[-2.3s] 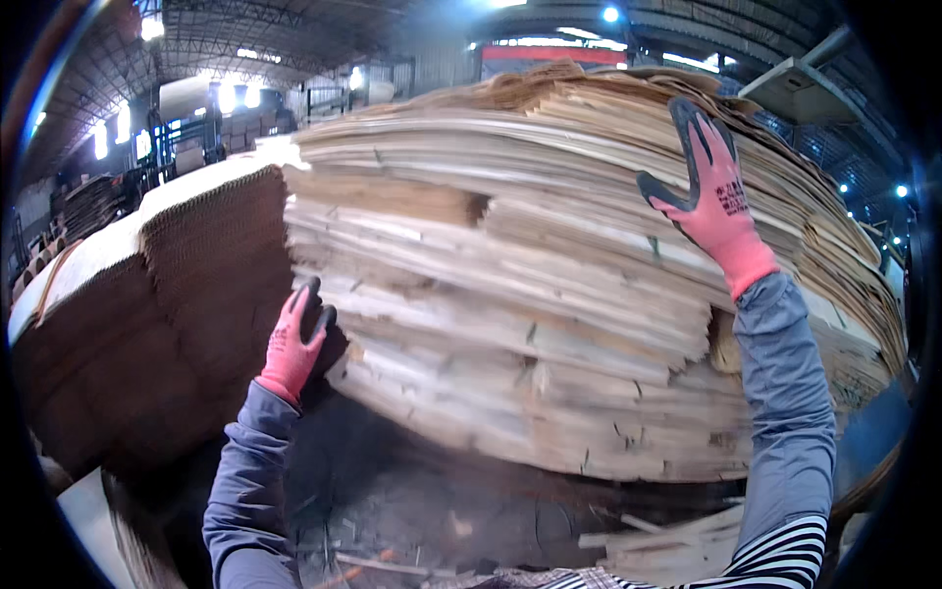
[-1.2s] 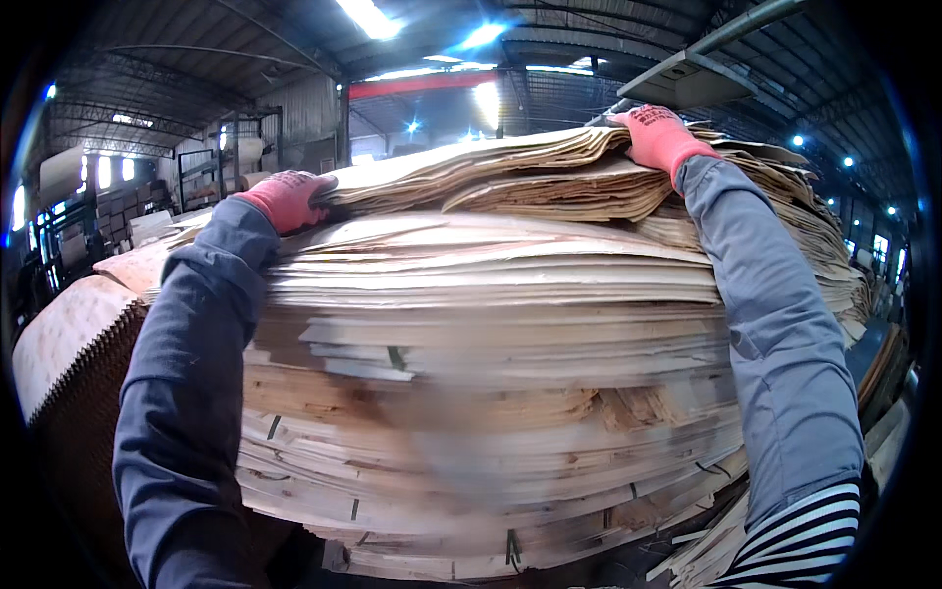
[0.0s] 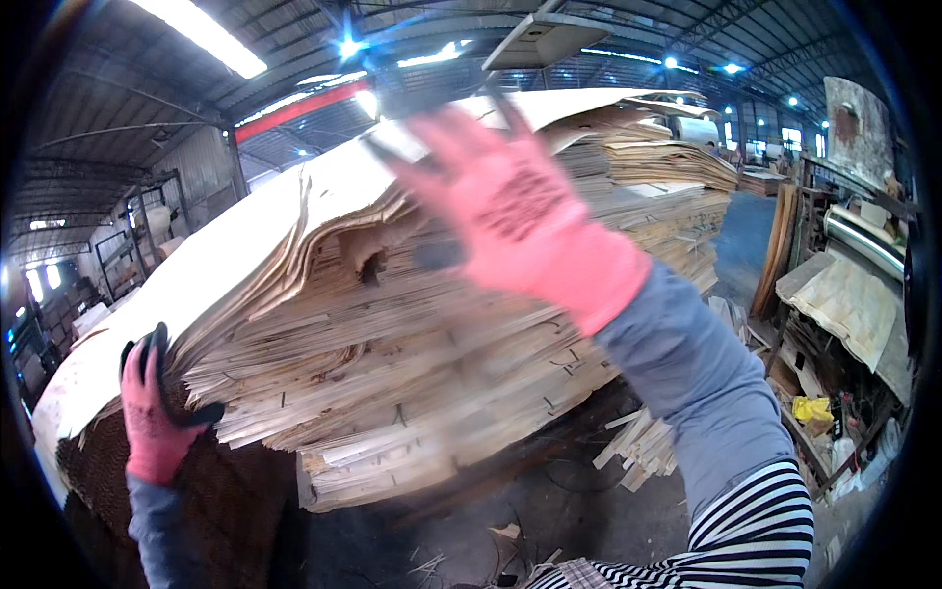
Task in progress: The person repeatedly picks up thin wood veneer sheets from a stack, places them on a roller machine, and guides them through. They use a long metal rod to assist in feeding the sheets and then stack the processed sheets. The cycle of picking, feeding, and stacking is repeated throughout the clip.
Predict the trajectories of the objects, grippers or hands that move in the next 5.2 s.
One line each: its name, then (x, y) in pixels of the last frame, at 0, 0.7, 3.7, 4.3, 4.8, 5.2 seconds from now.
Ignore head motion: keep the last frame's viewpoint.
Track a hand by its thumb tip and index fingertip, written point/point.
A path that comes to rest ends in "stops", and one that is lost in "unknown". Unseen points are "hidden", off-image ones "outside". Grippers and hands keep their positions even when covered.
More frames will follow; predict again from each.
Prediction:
bundle of wood veneer sheets: (316, 206) (255, 167) (220, 358) (282, 433) (309, 402) (324, 386)
left hand: (205, 411)/(154, 336) (99, 311)/(77, 275) (146, 436)/(156, 423) outside unknown
right hand: (431, 222)/(391, 144) (564, 139)/(553, 108) (401, 358)/(378, 312) (505, 437)/(489, 442) (474, 459)/(479, 444) (437, 537)/(454, 502)

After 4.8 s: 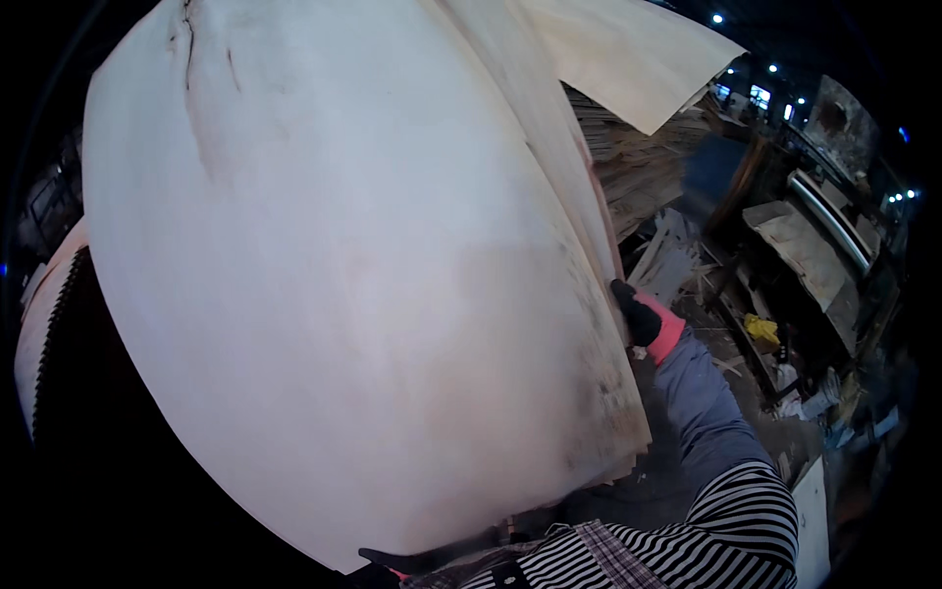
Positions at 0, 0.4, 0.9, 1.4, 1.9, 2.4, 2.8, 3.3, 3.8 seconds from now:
bundle of wood veneer sheets: (353, 280) (450, 237) (761, 325) (870, 306) (857, 252) (829, 241) (822, 235) (798, 203) (798, 203)
pale veneer sheet with dark crack: hidden hidden hidden hidden hidden hidden (822, 236) (812, 221) (802, 214)
right hand: (616, 307)/(603, 296) (619, 391)/(611, 354) (749, 473)/(728, 443) (844, 422)/(841, 406) (857, 348)/(858, 350) (844, 303)/(841, 306) (837, 303)/(835, 312) (821, 287)/(829, 279) (804, 283)/(812, 273)

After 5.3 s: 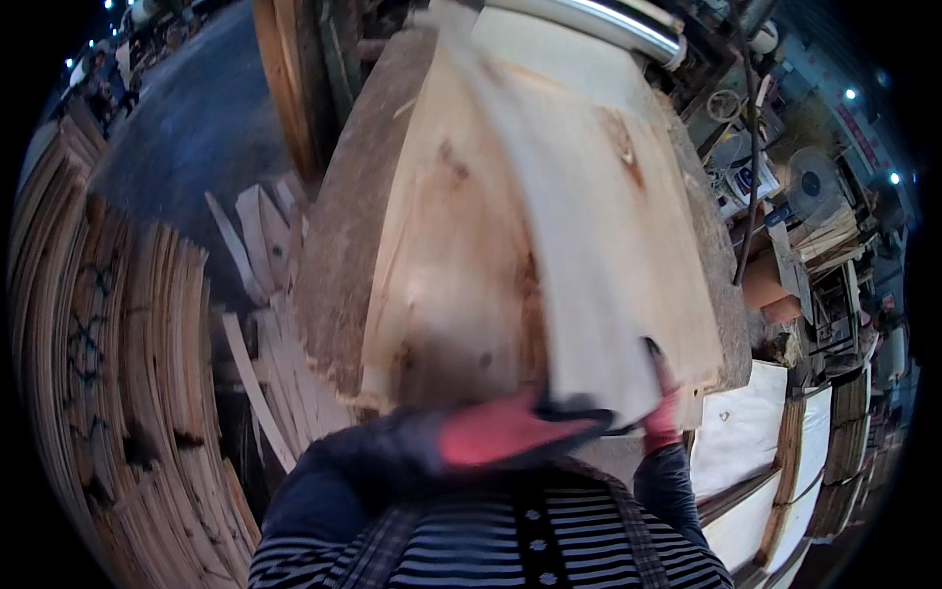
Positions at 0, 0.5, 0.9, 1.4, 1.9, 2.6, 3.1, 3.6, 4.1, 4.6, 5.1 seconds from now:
pale veneer sheet with two brown marks: (611, 236) (515, 267) (579, 117) (534, 68) (534, 68) hidden hidden hidden hidden hidden hidden
knotty veneer sheet: (464, 280) (464, 280) (464, 280) (535, 244) (531, 277) (547, 116) (551, 66) hidden hidden hidden hidden
knotty veneer sheet: hidden hidden hidden hidden hidden (498, 291) (554, 239) (593, 275) (550, 165) (555, 94) hidden
plain yellowish veneer sheet: hidden hidden hidden hidden hidden hidden hidden (437, 293) (437, 293) (551, 240) (576, 268)
left hand: (565, 442)/(578, 423) (382, 392)/(370, 345) (412, 402)/(403, 367) (437, 406)/(411, 364) (466, 471)/(443, 389) (433, 381)/(392, 345) (445, 387)/(422, 320) (529, 487)/(505, 375) (430, 367)/(402, 336) (425, 366)/(406, 332) (548, 422)/(506, 328)
right hand: (639, 385)/(650, 358) (595, 460)/(606, 428) (595, 277)/(601, 235) (553, 349)/(559, 289) (642, 441)/(647, 407) (552, 241)/(561, 207) (554, 422)/(560, 366) (662, 437)/(672, 407) (572, 321)/(567, 279) (542, 299)/(556, 246) (632, 405)/(645, 376)

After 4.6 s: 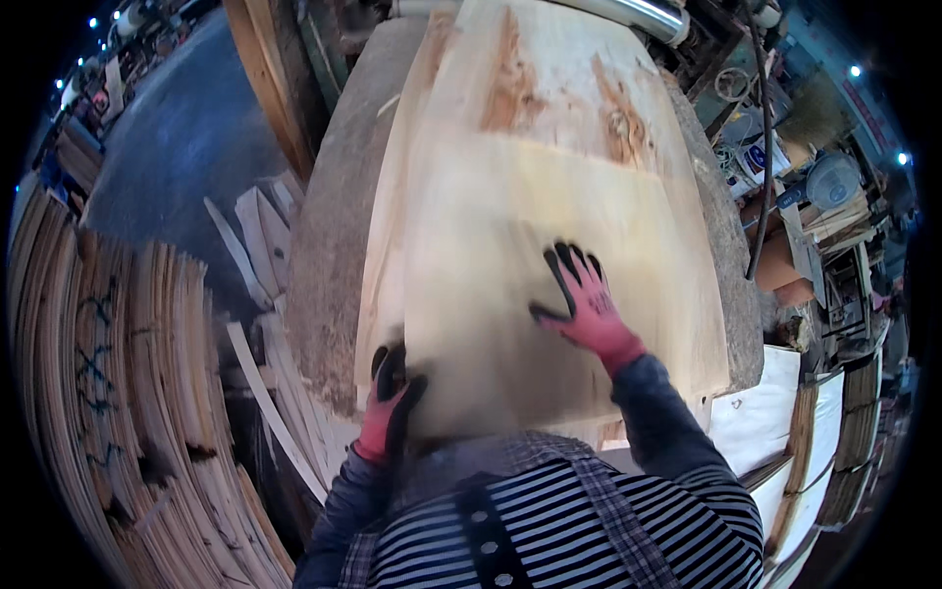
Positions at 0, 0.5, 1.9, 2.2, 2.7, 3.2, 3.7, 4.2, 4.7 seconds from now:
plain yellowish veneer sheet: (545, 265) (570, 305) (586, 40) hidden hidden hidden hidden hidden hidden
pale notched veneer sheet: hidden (427, 355) (617, 250) (600, 323) (565, 172) (585, 83) hidden hidden hidden
knotty veneer sheet: hidden hidden hidden (457, 340) (457, 340) (580, 260) (561, 327) (552, 262) (601, 107)
left hand: (420, 384)/(400, 348) (536, 466)/(491, 370) (525, 412)/(552, 374) (541, 514)/(550, 446) (435, 385)/(404, 349) (402, 383)/(384, 354) (510, 432)/(540, 393) (362, 381)/(376, 353) (408, 376)/(388, 345)
right hand: (543, 310)/(558, 252) (637, 421)/(652, 392) (580, 437)/(604, 391) (647, 469)/(664, 441) (571, 349)/(571, 297) (544, 295)/(565, 246) (602, 447)/(642, 420) (573, 442)/(579, 399) (556, 250)/(566, 214)

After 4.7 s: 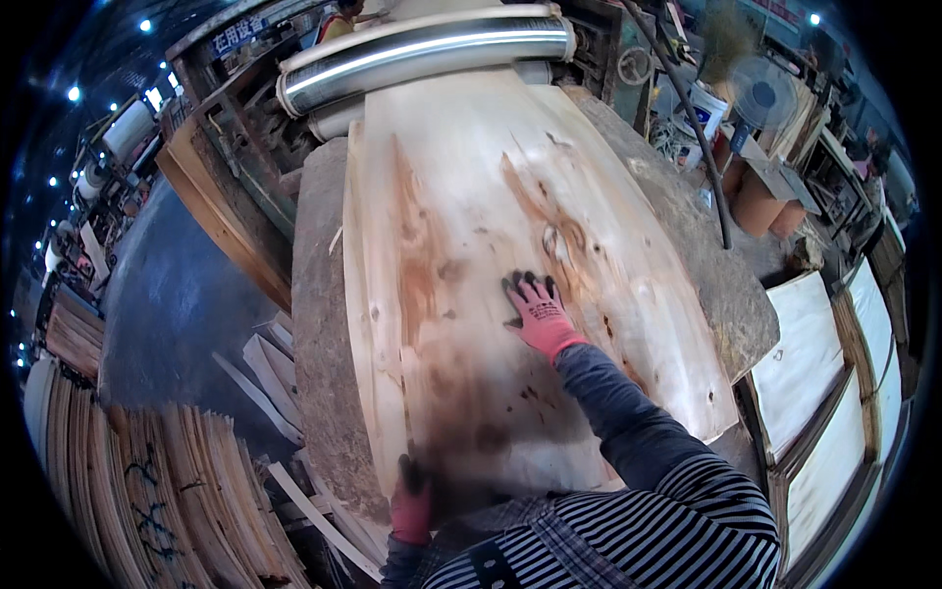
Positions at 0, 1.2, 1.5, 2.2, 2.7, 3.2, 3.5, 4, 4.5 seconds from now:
knotty veneer sheet: (515, 398) (480, 351) (492, 253) (449, 127) (449, 127) hidden hidden hidden hidden
knotty veneer sheet: hidden hidden (509, 443) (536, 331) (505, 368) (492, 280) (486, 245) hidden hidden
knotty veneer sheet: hidden hidden hidden hidden hidden (508, 481) (508, 481) (492, 270) (459, 175)
knotty veneer sheet: hidden hidden hidden hidden hidden hidden hidden (504, 456) (525, 347)
left hand: (428, 478)/(403, 456) (377, 492)/(367, 470) (454, 489)/(417, 462) (427, 453)/(435, 448) (399, 487)/(432, 472) (419, 466)/(432, 456) (418, 467)/(427, 459) (426, 476)/(425, 460) (418, 463)/(429, 457)
right hand: (516, 325)/(512, 290) (579, 488)/(575, 447) (542, 384)/(531, 352) (572, 503)/(582, 456) (584, 518)/(596, 479) (555, 446)/(542, 420) (488, 405)/(478, 378) (536, 402)/(522, 378) (551, 469)/(558, 425)

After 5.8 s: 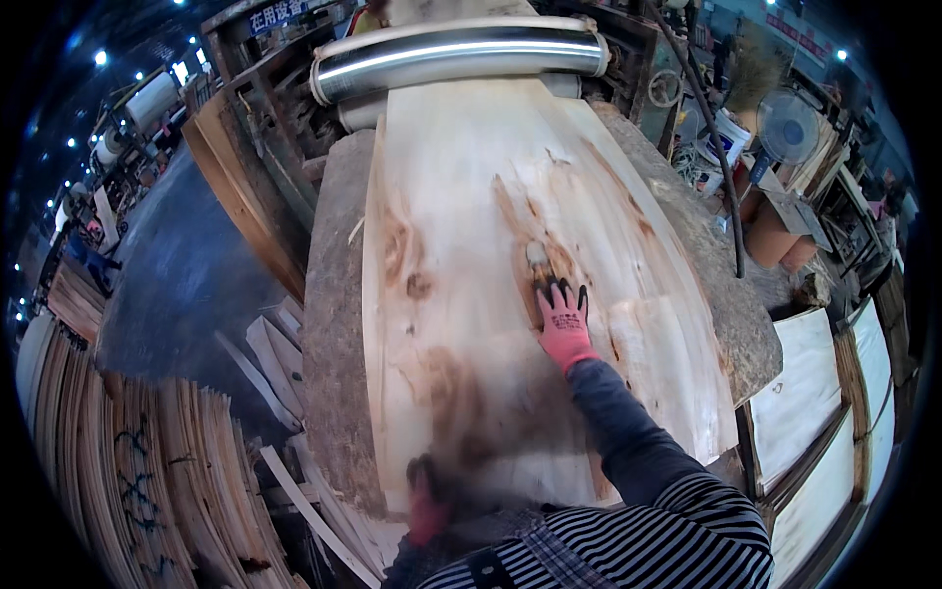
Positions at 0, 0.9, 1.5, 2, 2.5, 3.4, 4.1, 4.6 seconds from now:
knotty veneer sheet: (530, 405) (494, 437) (504, 253) (468, 219) (468, 219) hidden hidden hidden
streaked veneer sheet: hidden (366, 434) (366, 434) (478, 385) (451, 478) (528, 213) (342, 225) hidden
plain pale veneer sheet: hidden hidden hidden (499, 493) (499, 493) (499, 493) (569, 371) (491, 275)
left hand: (453, 490)/(419, 461) (442, 555)/(461, 526) (383, 471)/(375, 459) (370, 455)/(377, 433) (346, 543)/(354, 517) (364, 457)/(366, 445) (481, 554)/(492, 510) (432, 495)/(401, 470)
right hand: (535, 332)/(541, 294) (639, 541)/(656, 505) (525, 394)/(518, 361) (557, 468)/(555, 423) (619, 524)/(614, 497) (520, 360)/(529, 319) (691, 501)/(677, 476) (537, 425)/(529, 388)

